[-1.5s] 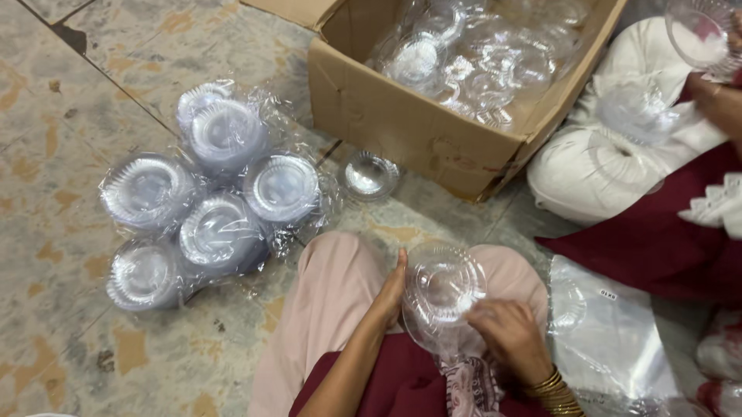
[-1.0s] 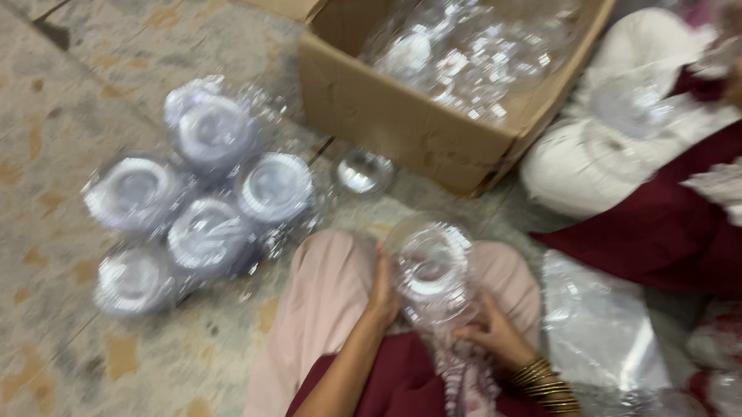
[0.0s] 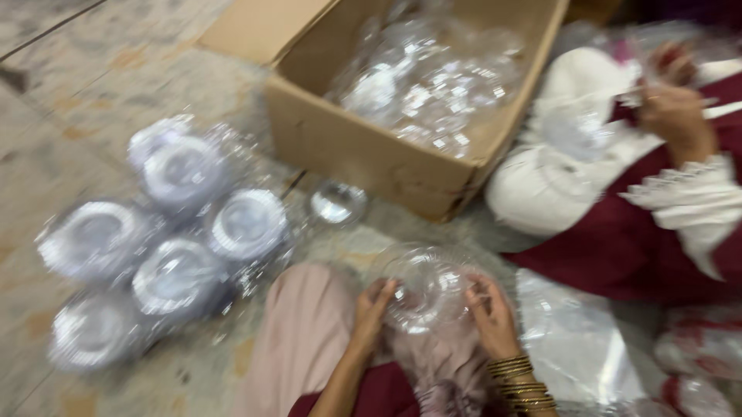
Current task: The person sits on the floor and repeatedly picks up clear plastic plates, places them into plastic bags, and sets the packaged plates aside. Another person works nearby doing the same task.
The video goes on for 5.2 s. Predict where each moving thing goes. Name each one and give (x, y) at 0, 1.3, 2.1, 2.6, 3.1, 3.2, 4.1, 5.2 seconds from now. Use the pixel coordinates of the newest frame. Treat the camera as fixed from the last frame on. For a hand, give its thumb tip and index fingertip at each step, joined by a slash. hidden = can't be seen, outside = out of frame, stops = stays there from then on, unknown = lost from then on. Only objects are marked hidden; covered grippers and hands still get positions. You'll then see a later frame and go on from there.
small bunch of clear plastic plates: (424, 288) (393, 275) (393, 276) (376, 269) (302, 265) (299, 265) (326, 263) (340, 258)
clear plastic plate: hidden (502, 246) (526, 240) (497, 237) (423, 247) (409, 246) (397, 254) hidden
left hand: (389, 285)/(400, 285) (372, 278)/(384, 275) (371, 275)/(385, 274) (350, 270)/(361, 265) (284, 280)/(289, 269) (283, 281)/(285, 268) (301, 274)/(305, 264) (316, 264)/(329, 260)
right hand: (470, 292)/(471, 276) (522, 264)/(518, 255) (507, 273)/(520, 259) (496, 273)/(504, 261) (430, 256)/(439, 234) (420, 259)/(434, 231) (406, 259)/(403, 253) (427, 205)/(403, 215)

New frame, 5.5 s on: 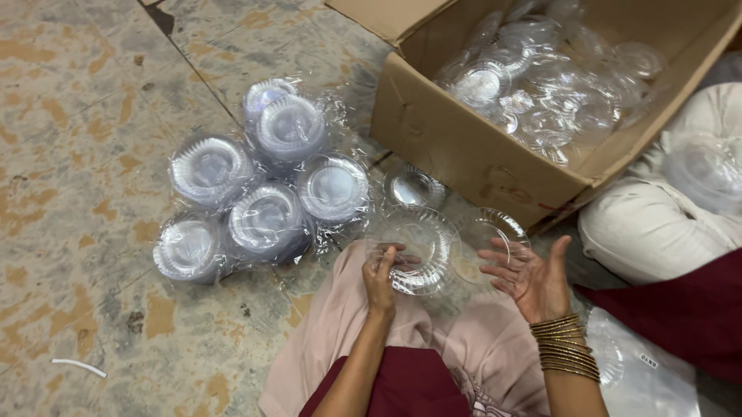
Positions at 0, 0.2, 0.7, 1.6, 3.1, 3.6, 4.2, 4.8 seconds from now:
small bunch of clear plastic plates: (413, 249) (413, 251) (436, 262) (394, 245) (434, 263) (416, 252) (404, 248) (408, 250)
clear plastic plate: (492, 246) (507, 233) hidden hidden hidden hidden hidden hidden
clear plastic plate: hidden hidden hidden hidden (443, 262) (519, 211) (521, 214) (472, 259)
left hand: (392, 247)/(404, 247) (393, 247)/(406, 249) (389, 246)/(418, 257) (352, 250)/(389, 247) (404, 250)/(420, 255) (379, 244)/(405, 249) (357, 247)/(394, 248) (362, 247)/(398, 248)
right hand: (553, 239)/(496, 243) (530, 260)/(525, 248) (514, 276)/(513, 249) (571, 267)/(568, 267) (476, 263)/(477, 257) (536, 252)/(535, 239) (554, 248)/(536, 240) (506, 251)/(500, 248)

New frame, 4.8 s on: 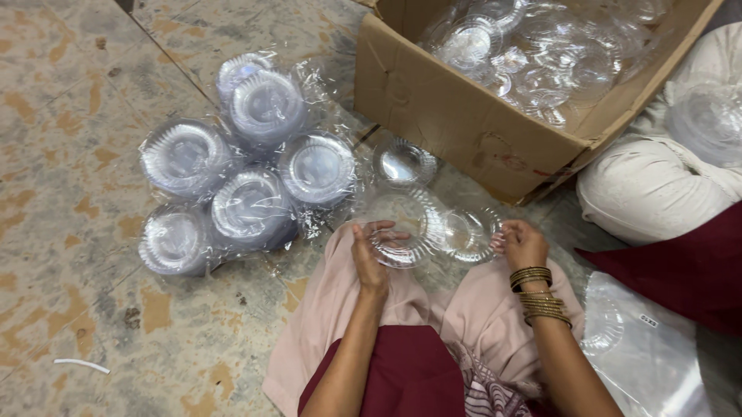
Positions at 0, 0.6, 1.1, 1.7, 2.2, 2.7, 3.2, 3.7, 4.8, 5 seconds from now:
small bunch of clear plastic plates: (400, 226) (407, 230) (400, 225) (418, 232) (447, 244) (505, 188) (457, 230) (452, 235) stops
clear plastic plate: hidden (453, 223) (533, 165) (458, 221) hidden hidden hidden hidden hidden hidden
handful of clear plastic plates: hidden hidden hidden hidden hidden hidden hidden hidden (502, 14) (481, 36)
left hand: (352, 226)/(390, 225) (372, 225)/(403, 228) (355, 224)/(395, 225) (362, 223)/(407, 231) (376, 222)/(412, 226) (360, 220)/(385, 216) (418, 195)/(400, 207) (441, 199)/(411, 215) (534, 42)/(529, 31) (502, 93)/(493, 55)
right hand: (502, 220)/(496, 217) (490, 224)/(488, 218) (537, 216)/(545, 209) (486, 225)/(490, 220) (472, 225)/(465, 221) (539, 215)/(534, 203) (488, 221)/(498, 205) (461, 230)/(466, 199) (532, 251)/(546, 229) (533, 250)/(544, 229)

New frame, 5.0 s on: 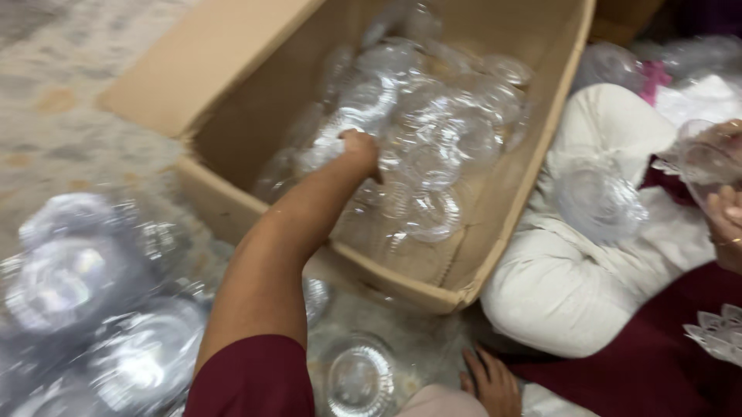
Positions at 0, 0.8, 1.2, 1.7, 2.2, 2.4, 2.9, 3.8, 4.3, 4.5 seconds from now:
handful of clear plastic plates: (348, 133) (366, 100) outside outside outside outside outside outside outside outside
clear plastic plate: hidden hidden hidden hidden hidden hidden outside outside (363, 407) outside
left hand: (385, 190)/(369, 148) (366, 111)/(351, 105) outside outside outside outside outside outside outside outside
right hand: (457, 367)/(463, 339) (458, 373)/(465, 342) (453, 372)/(465, 342) outside outside outside outside outside (400, 390)/(403, 373) (378, 387)/(390, 360)

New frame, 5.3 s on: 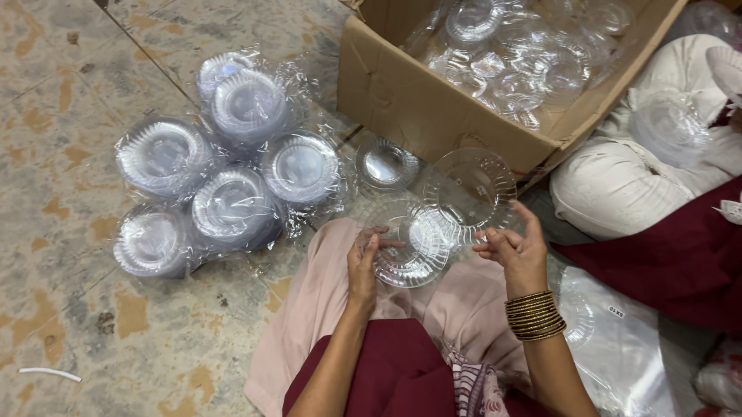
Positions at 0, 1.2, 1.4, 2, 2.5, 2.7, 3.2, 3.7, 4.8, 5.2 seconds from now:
handful of clear plastic plates: (406, 242) (352, 228) (363, 226) (392, 235) (383, 235) (386, 234) (417, 272) (426, 272) (452, 290) hidden
clear plastic plate: (470, 196) (419, 208) (434, 231) stops
clear plastic plate: hidden hidden hidden (442, 188) (502, 159) (491, 170) hidden hidden hidden hidden
thick stack of clear plastic plates: (670, 131) (670, 131) (670, 131) (670, 131) (670, 131) (670, 131) (511, 342) (515, 343) (467, 280) (459, 289)
left hand: (375, 234)/(386, 229) (325, 238)/(337, 225) (342, 233)/(351, 224) (351, 232)/(373, 230) (342, 233)/(367, 239) (345, 234)/(370, 238) (371, 239)/(398, 251) (394, 247)/(411, 249) (430, 258)/(436, 268) (428, 263)/(424, 263)
right hand: (493, 230)/(510, 206) (420, 197)/(432, 184) (405, 180)/(407, 175) (478, 202)/(476, 200) (513, 205)/(528, 187) (510, 210)/(515, 192) (533, 305)/(543, 256) (529, 322)/(525, 309) (497, 277)/(510, 250) (566, 282)/(571, 272)

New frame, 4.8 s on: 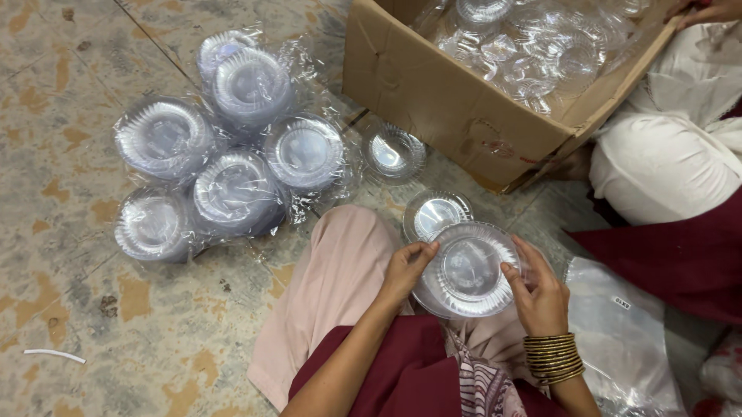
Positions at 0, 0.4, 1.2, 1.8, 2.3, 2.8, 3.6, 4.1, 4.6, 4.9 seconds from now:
thick stack of clear plastic plates: (472, 269) (481, 273) (395, 242) (398, 244) (408, 244) (409, 245) (409, 237) (412, 236) (415, 234) (422, 241)
clear plastic plate: hidden (537, 268) (532, 257) (443, 219) stops
left hand: (434, 246)/(440, 256) (432, 250)/(428, 251) (332, 238)/(348, 229) (329, 240)/(346, 228) (333, 237)/(350, 227) (335, 237)/(351, 226) (327, 220)/(344, 214) unknown
right hand: (503, 266)/(517, 239) (573, 272)/(578, 263) (568, 254)/(562, 245) (473, 233)/(505, 208) (692, 231)/(624, 201) (681, 237)/(624, 211) (495, 245)/(495, 240) (493, 251)/(493, 246) (509, 250)/(546, 233) (501, 252)/(520, 235)

